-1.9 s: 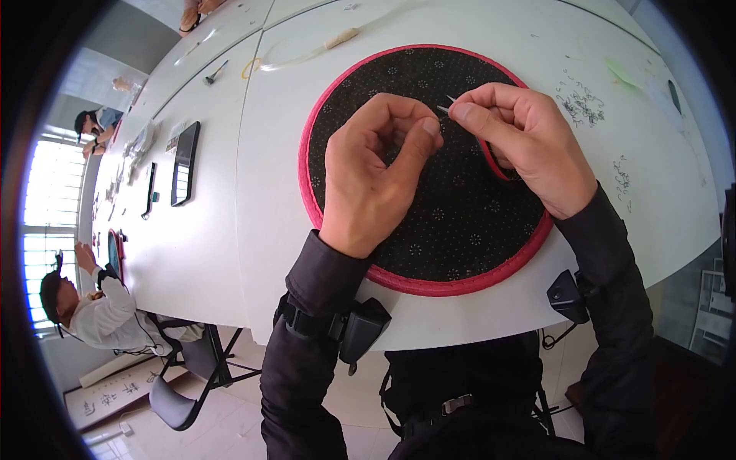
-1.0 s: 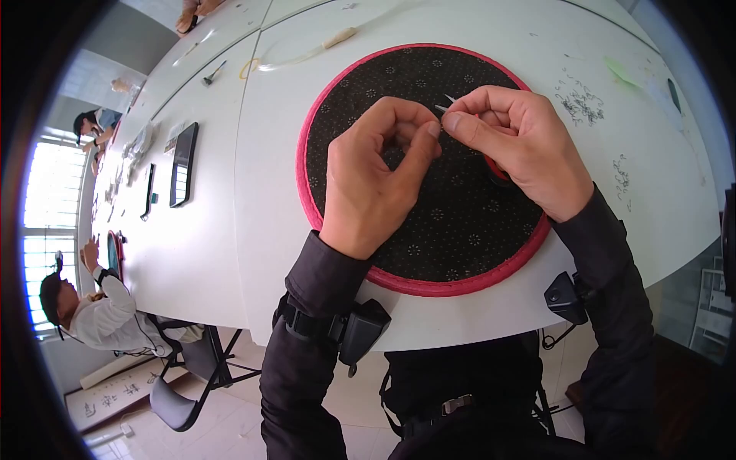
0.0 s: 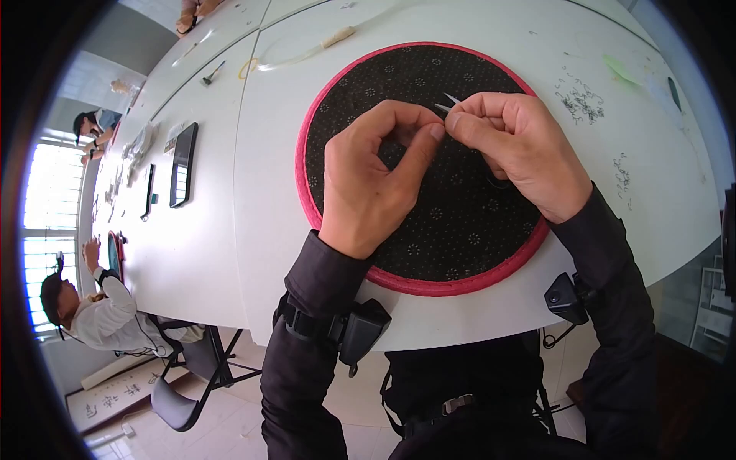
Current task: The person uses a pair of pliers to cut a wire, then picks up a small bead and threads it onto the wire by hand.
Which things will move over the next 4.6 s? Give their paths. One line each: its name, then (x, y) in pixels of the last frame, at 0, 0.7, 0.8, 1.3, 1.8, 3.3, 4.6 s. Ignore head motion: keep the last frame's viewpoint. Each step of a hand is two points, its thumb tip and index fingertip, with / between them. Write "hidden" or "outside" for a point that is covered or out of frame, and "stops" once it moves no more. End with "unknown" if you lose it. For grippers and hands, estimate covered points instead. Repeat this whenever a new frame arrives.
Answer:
thin metal wire: (444, 125) (440, 119) (441, 119) (446, 121) (427, 123) stops
left hand: (434, 133)/(429, 124) (427, 127)/(426, 123) (428, 127)/(427, 128) (435, 127)/(434, 129) (417, 112)/(415, 115) (420, 121)/(419, 118) (421, 118)/(419, 119)
right hand: (453, 122)/(449, 135) (459, 107)/(460, 112) (462, 107)/(461, 111) (460, 102)/(458, 109) (447, 138)/(451, 141) (449, 135)/(447, 128) (443, 131)/(444, 135)

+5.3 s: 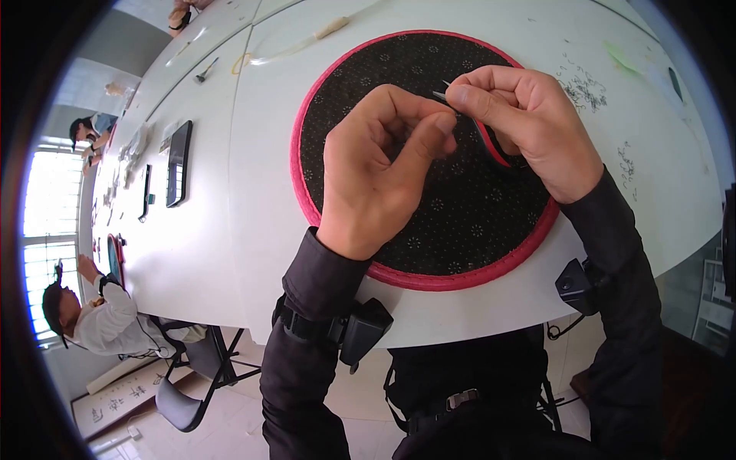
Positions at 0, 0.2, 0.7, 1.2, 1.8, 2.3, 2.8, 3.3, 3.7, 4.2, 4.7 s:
thin metal wire: (452, 113) (436, 108) (455, 119) (432, 111) (454, 114) (433, 111) (449, 112) (437, 112) (449, 112) (433, 113) (451, 112)
left hand: (447, 121)/(441, 118) (428, 104)/(423, 104) (447, 129)/(443, 128) (421, 102)/(420, 102) (448, 124)/(443, 121) (420, 110)/(417, 110) (442, 120)/(437, 118) (428, 117)/(422, 117) (442, 123)/(436, 126) (421, 111)/(415, 111) (445, 124)/(438, 124)
right hand: (459, 94)/(452, 102) (448, 109)/(446, 114) (457, 100)/(455, 101) (446, 119)/(444, 123) (458, 96)/(454, 104) (447, 122)/(448, 128) (456, 104)/(453, 113) (453, 118)/(452, 119) (455, 103)/(450, 112) (448, 125)/(446, 130) (456, 99)/(453, 110)

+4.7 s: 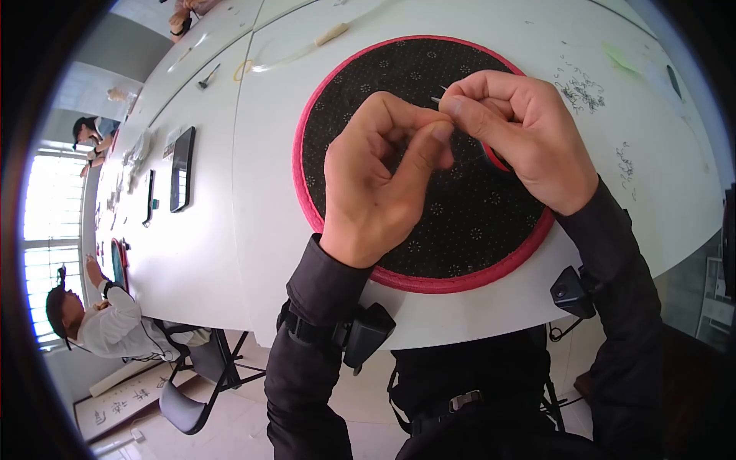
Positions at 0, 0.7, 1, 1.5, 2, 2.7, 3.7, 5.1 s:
red-handled pliers: (476, 122) (471, 117) (478, 124) (477, 120) (479, 121) (472, 111) (450, 123) (604, 107)
thin metal wire: (449, 118) (434, 120) (453, 124) (446, 116) (433, 118) (382, 85) stops
left hand: (442, 130)/(436, 131) (428, 126)/(423, 127) (445, 135)/(439, 136) (436, 125)/(430, 127) (424, 116)/(418, 113) (357, 79)/(372, 84) (377, 91)/(387, 98) (364, 90)/(379, 99)
right hand: (453, 106)/(451, 116) (448, 125)/(449, 129) (454, 101)/(450, 107) (450, 116)/(447, 128) (445, 133)/(442, 147) (494, 156)/(505, 99) (447, 139)/(468, 136) (603, 117)/(599, 129)

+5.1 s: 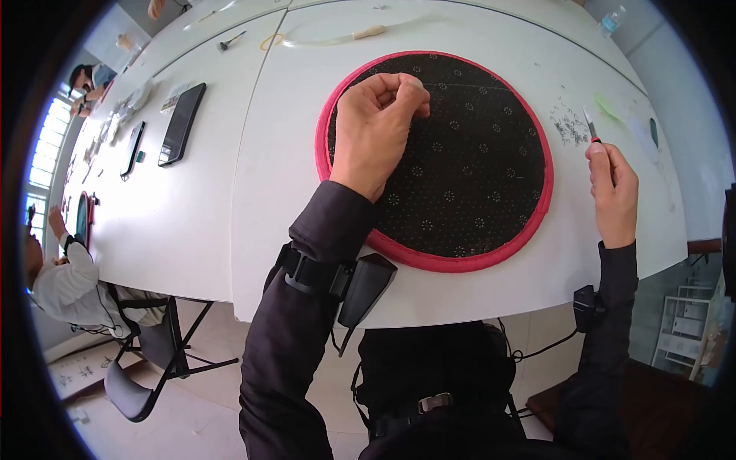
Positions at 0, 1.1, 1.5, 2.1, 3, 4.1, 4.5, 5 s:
red-handled pliers: (596, 140) (491, 87) (493, 87) (492, 91) (492, 96) (489, 96) (504, 110) (498, 117)
thin metal wire: (435, 85) (470, 102) (475, 106) (480, 115) (473, 105) (476, 110) (462, 98) (456, 97)
left hand: (418, 80)/(424, 93) (465, 98)/(461, 105) (470, 101)/(465, 107) (468, 110)/(469, 107) (466, 101)/(463, 103) (469, 102)/(468, 107) (454, 91)/(456, 104) (450, 93)/(450, 101)
right hand: (595, 147)/(588, 157) (485, 108)/(485, 122) (487, 105)/(489, 126) (486, 108)/(484, 128) (488, 112)/(487, 133) (483, 113)/(479, 138) (507, 119)/(508, 127) (499, 129)/(503, 134)

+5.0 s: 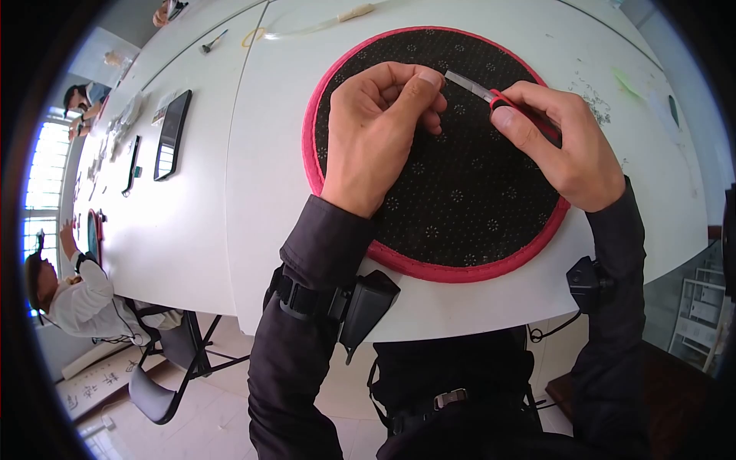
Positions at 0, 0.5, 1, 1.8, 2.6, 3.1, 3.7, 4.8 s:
left hand: (436, 75)/(439, 84) (440, 76)/(440, 87) (437, 76)/(437, 86) (422, 69)/(430, 82) (421, 67)/(433, 85) (429, 71)/(439, 88) (424, 70)/(436, 88) (431, 73)/(439, 87)
right hand: (498, 115)/(504, 118) (499, 119)/(506, 126) (500, 107)/(505, 121) (503, 128)/(512, 140) (504, 113)/(502, 116) (498, 118)/(502, 123) (495, 120)/(502, 121) (495, 121)/(498, 126)

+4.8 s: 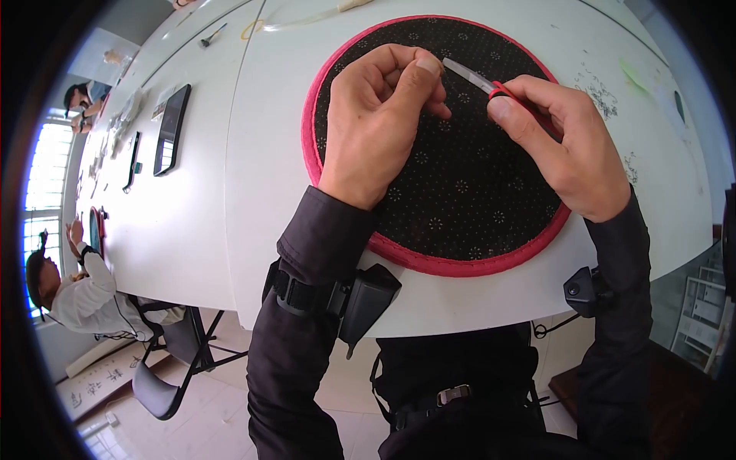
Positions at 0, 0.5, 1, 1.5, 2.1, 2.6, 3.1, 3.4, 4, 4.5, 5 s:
red-handled pliers: (498, 92) (491, 97) (493, 106) (515, 51) (511, 85) (503, 87) (501, 88) (501, 90) stops
thin metal wire: (444, 67) (435, 62) (434, 68) (477, 80) (445, 63) (446, 57) (444, 60) (444, 58) (447, 59) (448, 61) (443, 58)
left hand: (431, 58)/(441, 74) (413, 50)/(430, 64) (412, 49)/(430, 65) (462, 69)/(475, 81) (419, 44)/(444, 58) (424, 46)/(445, 62) (422, 46)/(443, 64) (423, 47)/(443, 63) (428, 50)/(446, 70) (437, 57)/(450, 75) (427, 48)/(438, 60)
right hand: (499, 107)/(502, 114) (494, 111)/(494, 117) (495, 120)/(497, 131) (508, 94)/(491, 81) (524, 83)/(504, 122) (515, 86)/(507, 136) (511, 85)/(498, 133) (512, 91)/(503, 137) (512, 88)/(510, 139) (512, 90)/(510, 138) (512, 93)/(504, 135)

